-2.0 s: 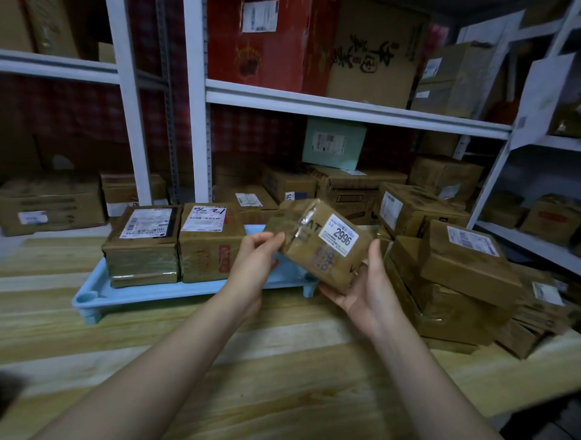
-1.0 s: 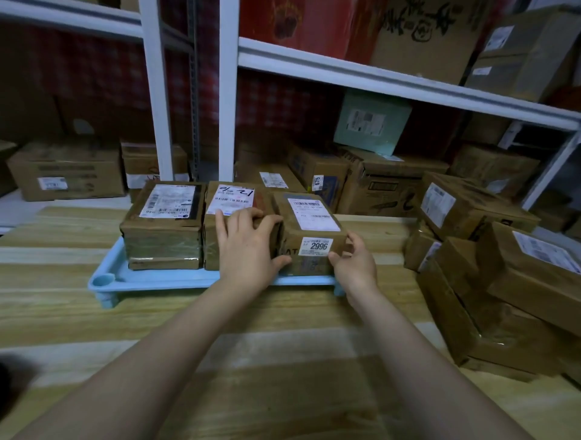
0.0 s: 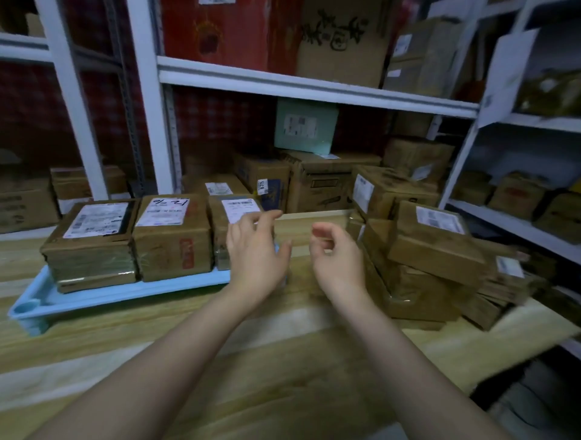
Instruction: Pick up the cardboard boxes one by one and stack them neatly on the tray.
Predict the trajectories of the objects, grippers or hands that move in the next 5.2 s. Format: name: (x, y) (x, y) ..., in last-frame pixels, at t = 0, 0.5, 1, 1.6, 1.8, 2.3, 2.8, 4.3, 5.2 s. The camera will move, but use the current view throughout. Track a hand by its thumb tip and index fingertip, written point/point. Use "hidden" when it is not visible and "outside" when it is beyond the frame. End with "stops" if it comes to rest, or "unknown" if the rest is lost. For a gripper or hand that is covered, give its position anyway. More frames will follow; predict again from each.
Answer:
flat cardboard box with 12V4A label: (436, 239) (423, 236) (377, 210) (296, 216) (303, 223) (312, 222) (299, 225) (319, 230) (317, 255)
left hand: (289, 238)/(278, 209) (402, 247)/(392, 229) (351, 234)/(348, 239) (266, 258)/(254, 230) (264, 264)/(253, 232) (271, 282)/(267, 236) (261, 261)/(253, 233) (300, 261)/(286, 232) (265, 240)/(272, 226)
right hand: (313, 239)/(312, 224) (476, 241)/(496, 247) (428, 237)/(438, 219) (331, 251)/(331, 243) (328, 250)/(330, 244) (333, 248)/(329, 236) (341, 247)/(324, 243) (326, 264)/(334, 260) (353, 255)/(344, 241)

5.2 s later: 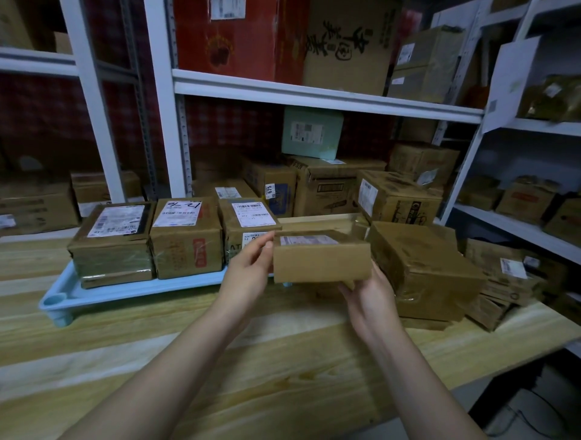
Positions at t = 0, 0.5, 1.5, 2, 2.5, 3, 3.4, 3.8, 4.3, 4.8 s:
flat cardboard box with 12V4A label: (320, 256) (318, 254) (317, 230) (292, 225) (295, 220) (211, 208) (126, 206) (113, 215) (114, 215) (106, 215)
left hand: (271, 240)/(278, 227) (278, 240)/(278, 227) (295, 240)/(297, 236) (263, 227)/(301, 241) (288, 250)/(262, 222) (116, 229)/(123, 217) (57, 284)/(44, 269) (72, 288)/(39, 266) (80, 267)/(48, 239) (233, 276)/(238, 269)
right hand: (355, 254)/(347, 241) (352, 254)/(355, 242) (336, 252)/(329, 234) (322, 260)/(312, 244) (281, 270)/(294, 245) (221, 223)/(234, 219) (137, 203)/(141, 208) (102, 228)/(136, 201) (137, 236)/(157, 200) (282, 227)/(278, 220)

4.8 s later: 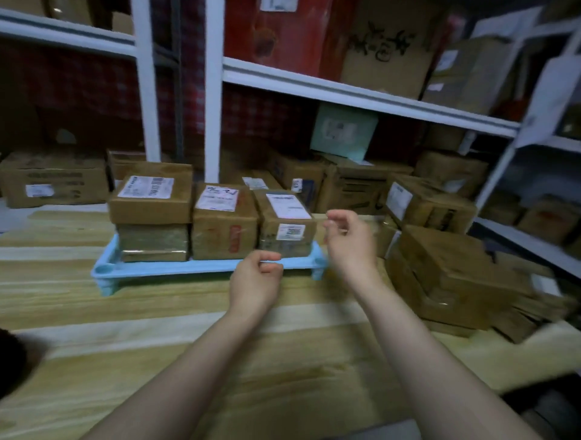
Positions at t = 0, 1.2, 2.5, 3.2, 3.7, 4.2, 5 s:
plain taped cardboard box: (449, 272) (391, 234) (368, 225) (374, 256) (372, 245) (381, 242) (397, 242)
left hand: (275, 264)/(281, 258) (378, 246)/(386, 248) (336, 228)/(358, 245) (348, 240)/(356, 232) (352, 238)/(355, 233) (368, 240)/(377, 220) (364, 239)/(369, 220)
right hand: (327, 221)/(322, 214) (462, 271)/(465, 263) (435, 263)/(433, 249) (459, 261)/(424, 251) (453, 263)/(414, 258) (427, 270)/(408, 261) (443, 263)/(417, 254)

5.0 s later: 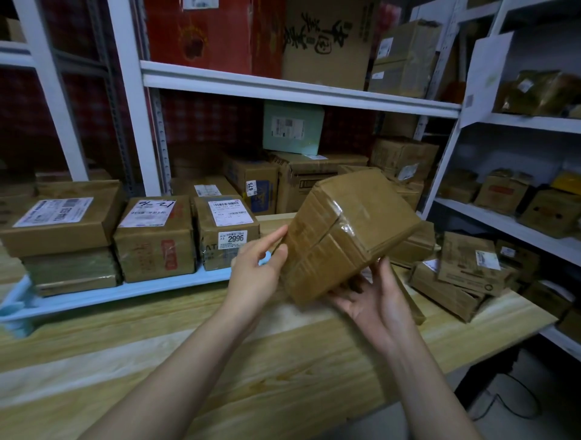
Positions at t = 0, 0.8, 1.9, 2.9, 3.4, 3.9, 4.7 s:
plain taped cardboard box: (350, 234) (325, 246) (304, 241) (324, 256) (309, 256) (286, 217) (285, 210)
left hand: (290, 240)/(294, 219) (270, 231)/(285, 231) (275, 237)/(294, 239) (300, 257)/(305, 222) (294, 254)/(266, 226) (246, 250)/(239, 202) (232, 236)/(235, 196)
right hand: (377, 253)/(353, 246) (370, 261)/(357, 254) (363, 273)/(365, 247) (377, 254)/(340, 255) (354, 259)/(341, 253) (338, 223)/(321, 219) (329, 237)/(329, 226)

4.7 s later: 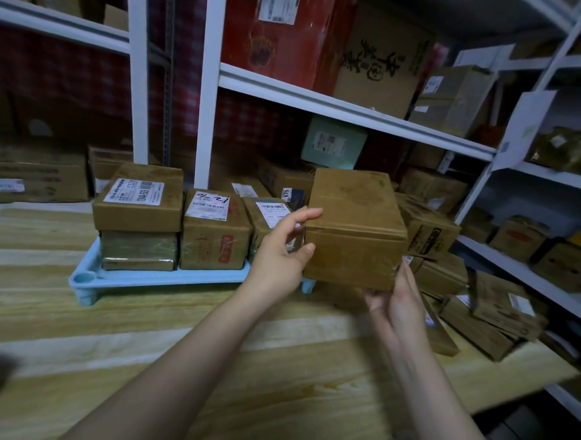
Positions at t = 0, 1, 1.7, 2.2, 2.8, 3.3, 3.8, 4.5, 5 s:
plain taped cardboard box: (354, 227) (225, 183) stops
printed laundry detergent cardboard box: (427, 227) (427, 227) (427, 227) (417, 223) (416, 214) (386, 247) (375, 261) (395, 257) (396, 259)
left hand: (311, 244)/(324, 209) (182, 204)/(172, 173) (277, 263)/(292, 260) (377, 332)/(359, 305) (374, 330)/(362, 298) (336, 256)/(330, 250) (307, 242)/(302, 236) (316, 239)/(322, 238) (319, 240)/(328, 237)
right hand: (389, 259)/(385, 248) (252, 203)/(267, 191) (328, 225)/(328, 216) (411, 237)/(445, 229) (407, 225)/(446, 217) (417, 299)/(457, 251) (474, 286)/(457, 266) (479, 289)/(451, 274) (493, 284)/(459, 273)

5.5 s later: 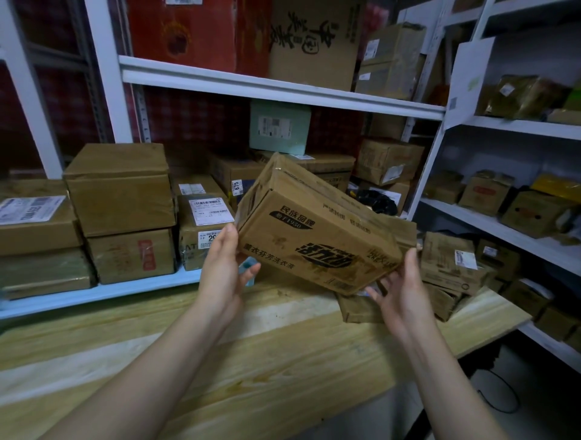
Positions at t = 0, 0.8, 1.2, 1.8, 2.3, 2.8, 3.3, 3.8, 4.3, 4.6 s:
printed laundry detergent cardboard box: (322, 227) (321, 242) (320, 242) (315, 242) (313, 248) (320, 244) (331, 224) (327, 252) (330, 254) (311, 242)
left hand: (229, 223)/(239, 219) (243, 222)/(260, 228) (237, 222)/(263, 229) (274, 234)/(250, 225) (249, 234)/(265, 224) (271, 260)/(267, 235) (273, 246)/(274, 234) (261, 229)/(293, 246) (273, 238)/(289, 240) (265, 262)/(277, 233)
right hand: (411, 247)/(386, 243) (377, 258)/(384, 244) (373, 255)/(373, 247) (362, 243)/(343, 242) (362, 251)/(342, 249) (357, 263)/(345, 254) (353, 256)/(358, 234) (360, 253)/(355, 241) (370, 251)/(356, 255) (369, 248)/(340, 243)

